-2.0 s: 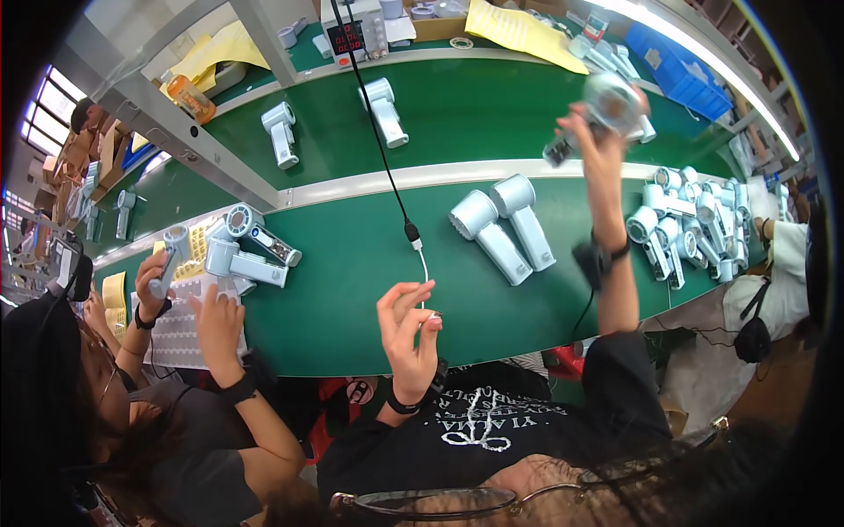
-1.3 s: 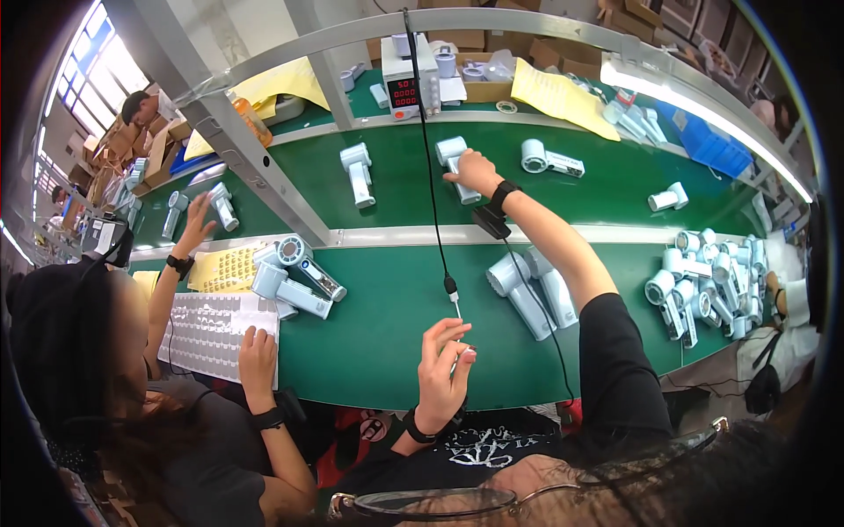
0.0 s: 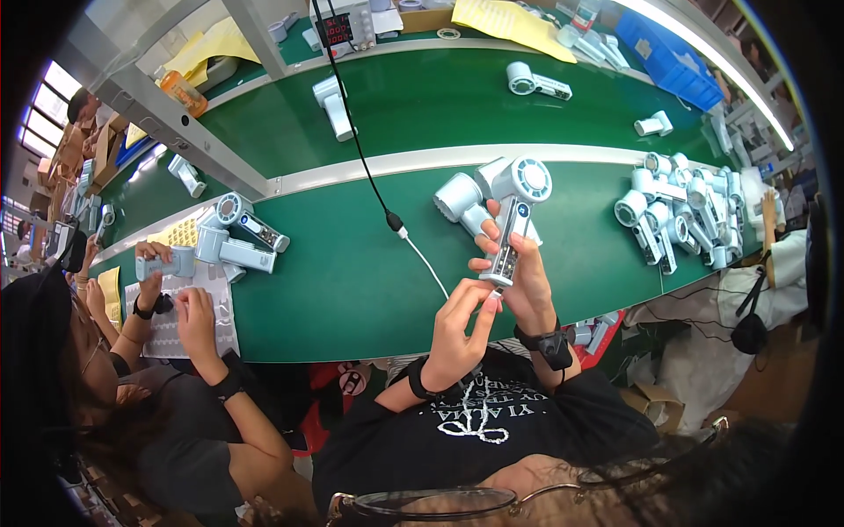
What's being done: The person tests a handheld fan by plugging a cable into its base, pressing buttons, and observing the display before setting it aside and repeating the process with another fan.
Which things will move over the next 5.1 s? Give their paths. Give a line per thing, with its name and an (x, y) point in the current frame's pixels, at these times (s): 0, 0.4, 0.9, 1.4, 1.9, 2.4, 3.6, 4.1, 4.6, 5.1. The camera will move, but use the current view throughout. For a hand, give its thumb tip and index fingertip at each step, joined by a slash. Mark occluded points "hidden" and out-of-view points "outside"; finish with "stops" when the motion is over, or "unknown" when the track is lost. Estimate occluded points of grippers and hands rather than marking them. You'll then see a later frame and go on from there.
light blue handheld fan: (518, 215) (526, 218) (531, 225) (517, 223) (506, 227) (513, 225) (612, 94) stops
light blue handheld fan: (332, 105) (332, 105) (332, 105) (332, 105) (332, 105) (332, 105) (451, 94) (531, 163) (508, 201) (506, 209)
left hand: (494, 301)/(496, 303) (483, 297)/(488, 305) (478, 296)/(483, 308) (485, 307)/(489, 309) (487, 316)/(491, 313) (481, 309)/(477, 307) (459, 292)/(453, 291) (486, 299)/(486, 305) (495, 287)/(495, 290) (477, 289)/(476, 297)
right hand: (512, 235)/(489, 205) (497, 252)/(498, 203) (486, 259)/(506, 204) (480, 267)/(488, 207) (472, 282)/(477, 215) (478, 278)/(488, 213) (461, 112)/(469, 90) (531, 181)/(511, 166) (519, 227)/(487, 207) (478, 254)/(480, 214)

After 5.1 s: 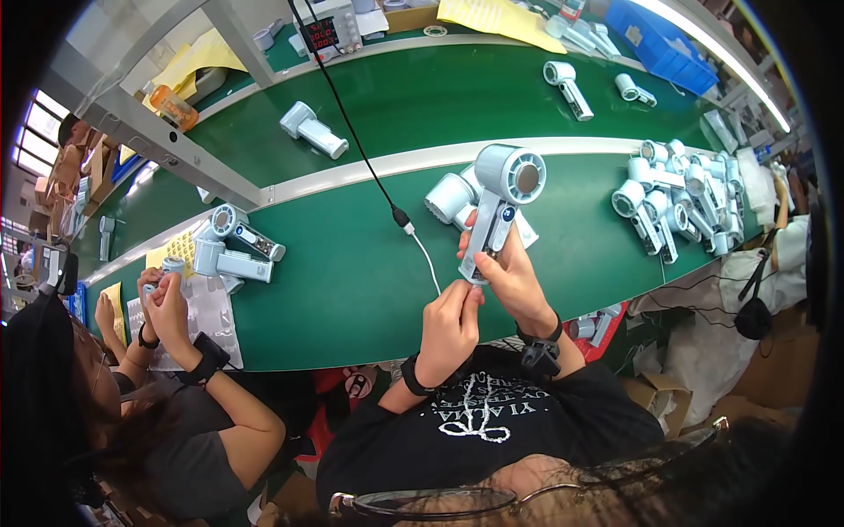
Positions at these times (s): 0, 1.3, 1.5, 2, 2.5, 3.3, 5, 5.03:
light blue handheld fan: (500, 209) (497, 224) (497, 223) (502, 219) (497, 83) (629, 92) stops
light blue handheld fan: (313, 129) (313, 129) (313, 129) (313, 129) (313, 129) (490, 93) (507, 228) (506, 228)
left hand: (475, 290)/(474, 298) (480, 304)/(481, 300) (480, 305)/(482, 301) (481, 311)/(484, 314) (460, 301)/(464, 302) (470, 296)/(472, 301) (497, 313)/(502, 311) (498, 313)/(502, 311)
right hand: (474, 256)/(474, 214) (469, 277)/(477, 227) (468, 276)/(478, 227) (474, 272)/(485, 224) (506, 99)/(516, 61) (516, 125)/(485, 110) (497, 268)/(490, 199) (493, 268)/(486, 199)

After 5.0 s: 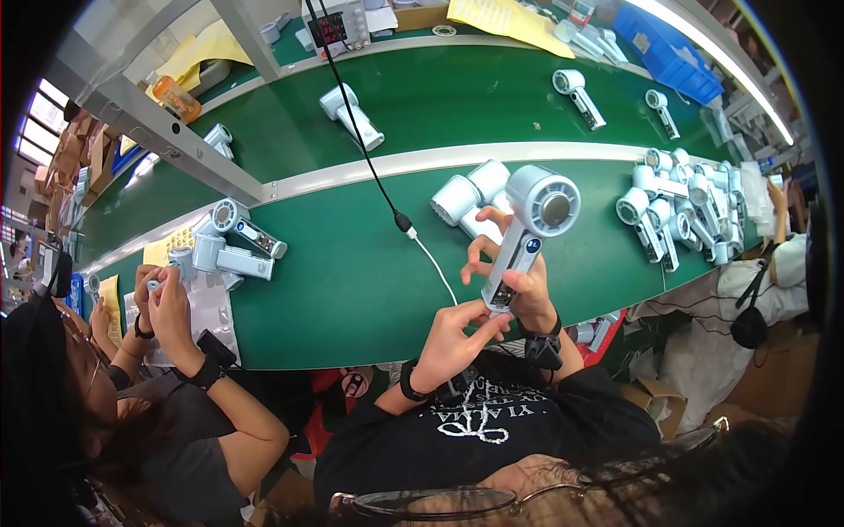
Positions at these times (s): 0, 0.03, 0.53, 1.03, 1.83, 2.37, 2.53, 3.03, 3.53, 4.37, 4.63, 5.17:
light blue handheld fan: (526, 235) (524, 234) (516, 237) (515, 241) (518, 86) (545, 97) stops
light blue handheld fan: (350, 115) (350, 115) (350, 115) (350, 115) (350, 115) (425, 99) (434, 101) (552, 206) (522, 222) stops
left hand: (503, 317)/(507, 315) (503, 318)/(507, 316) (491, 314)/(496, 314) (489, 319)/(494, 317) (475, 317)/(475, 315) (462, 304)/(460, 303) (463, 306)/(461, 304) (499, 302)/(498, 303) (500, 298)/(499, 303) (490, 304)/(494, 309) unknown
right hand: (506, 273)/(500, 202) (502, 272)/(496, 202) (486, 273)/(489, 213) (485, 277)/(493, 222) (518, 107)/(532, 83) (454, 126)/(453, 96) (472, 126)/(465, 99) (532, 229)/(495, 185) (498, 259)/(484, 213) (482, 278)/(487, 217) (482, 278)/(488, 216) (481, 272)/(490, 227)

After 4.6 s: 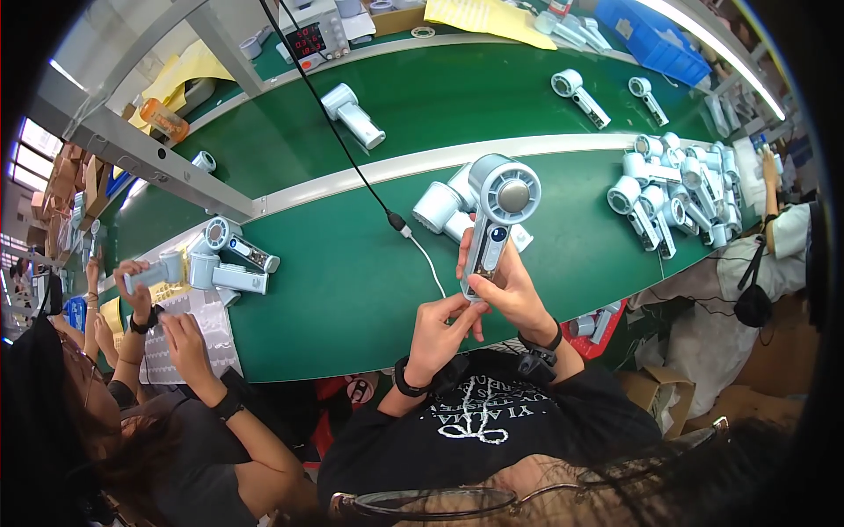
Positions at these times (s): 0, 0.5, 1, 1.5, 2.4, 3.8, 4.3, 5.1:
light blue handheld fan: (496, 224) (493, 224) (548, 73) (598, 70) stops
light blue handheld fan: (351, 115) (351, 115) (351, 115) (351, 115) (521, 199) (494, 232) (486, 218) (610, 167)
right hand: (470, 281)/(473, 218) (468, 275)/(474, 229) (526, 96)/(545, 75) (427, 104)/(434, 64) (520, 222)/(498, 201) (473, 278)/(472, 230) (465, 274)/(470, 229) (589, 164)/(583, 144)

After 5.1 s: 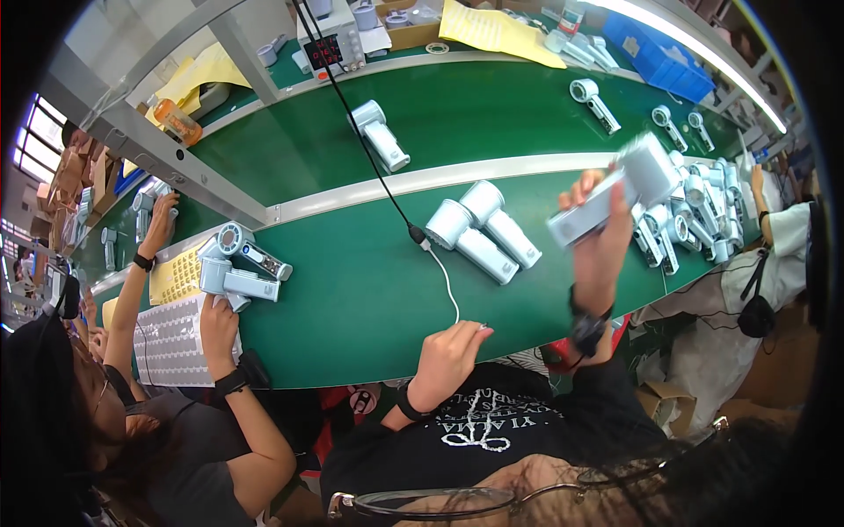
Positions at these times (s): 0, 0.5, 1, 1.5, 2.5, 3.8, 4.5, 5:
light blue handheld fan: (617, 192) (475, 94) (612, 115) stops
light blue handheld fan: (377, 133) (377, 133) (405, 126) (485, 123) (514, 241) (505, 240) stops
right hand: (596, 186)/(590, 167) (472, 110)/(490, 83) (423, 146)/(426, 122) (483, 164)/(476, 133) (517, 270)/(484, 236) (496, 274)/(479, 240) (476, 283)/(477, 246) (472, 286)/(474, 244)

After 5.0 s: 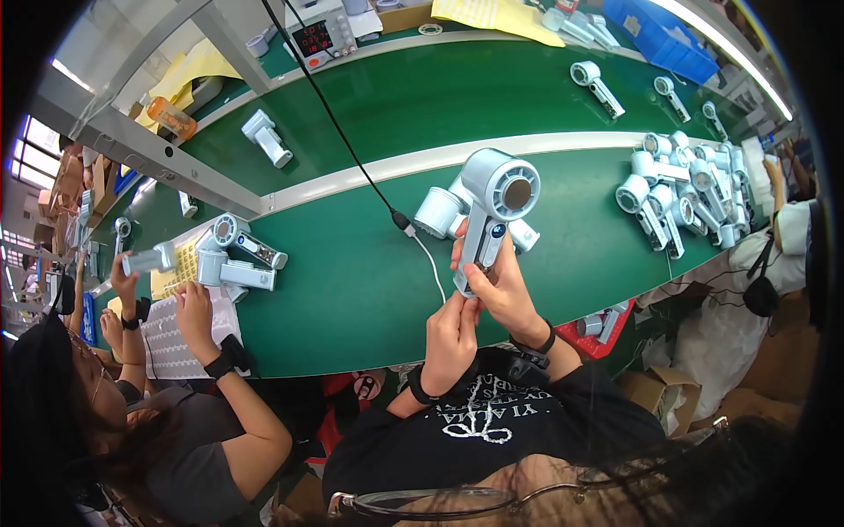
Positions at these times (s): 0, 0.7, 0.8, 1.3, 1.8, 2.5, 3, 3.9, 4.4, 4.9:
light blue handheld fan: (491, 220) (496, 221) (494, 218) (469, 80) (498, 81) stops
light blue handheld fan: (266, 137) (266, 137) (266, 137) (266, 137) (297, 115) (482, 162) (510, 214) (497, 216) stops
left hand: (472, 297)/(473, 309) (479, 296)/(477, 307) (479, 293)/(476, 307) (454, 292)/(455, 296) (429, 289)/(426, 283) (477, 295)/(473, 288) (495, 300)/(491, 293) (473, 296)/(469, 291) (474, 299)/(466, 293) (476, 300)/(466, 298)
right hand: (466, 270)/(468, 225) (474, 258)/(477, 219) (475, 254)/(478, 214) (482, 101)/(491, 65) (335, 136)/(346, 105) (482, 209)/(479, 161) (523, 239)/(488, 213) (471, 266)/(476, 221) (468, 272)/(480, 221) (477, 255)/(481, 218)

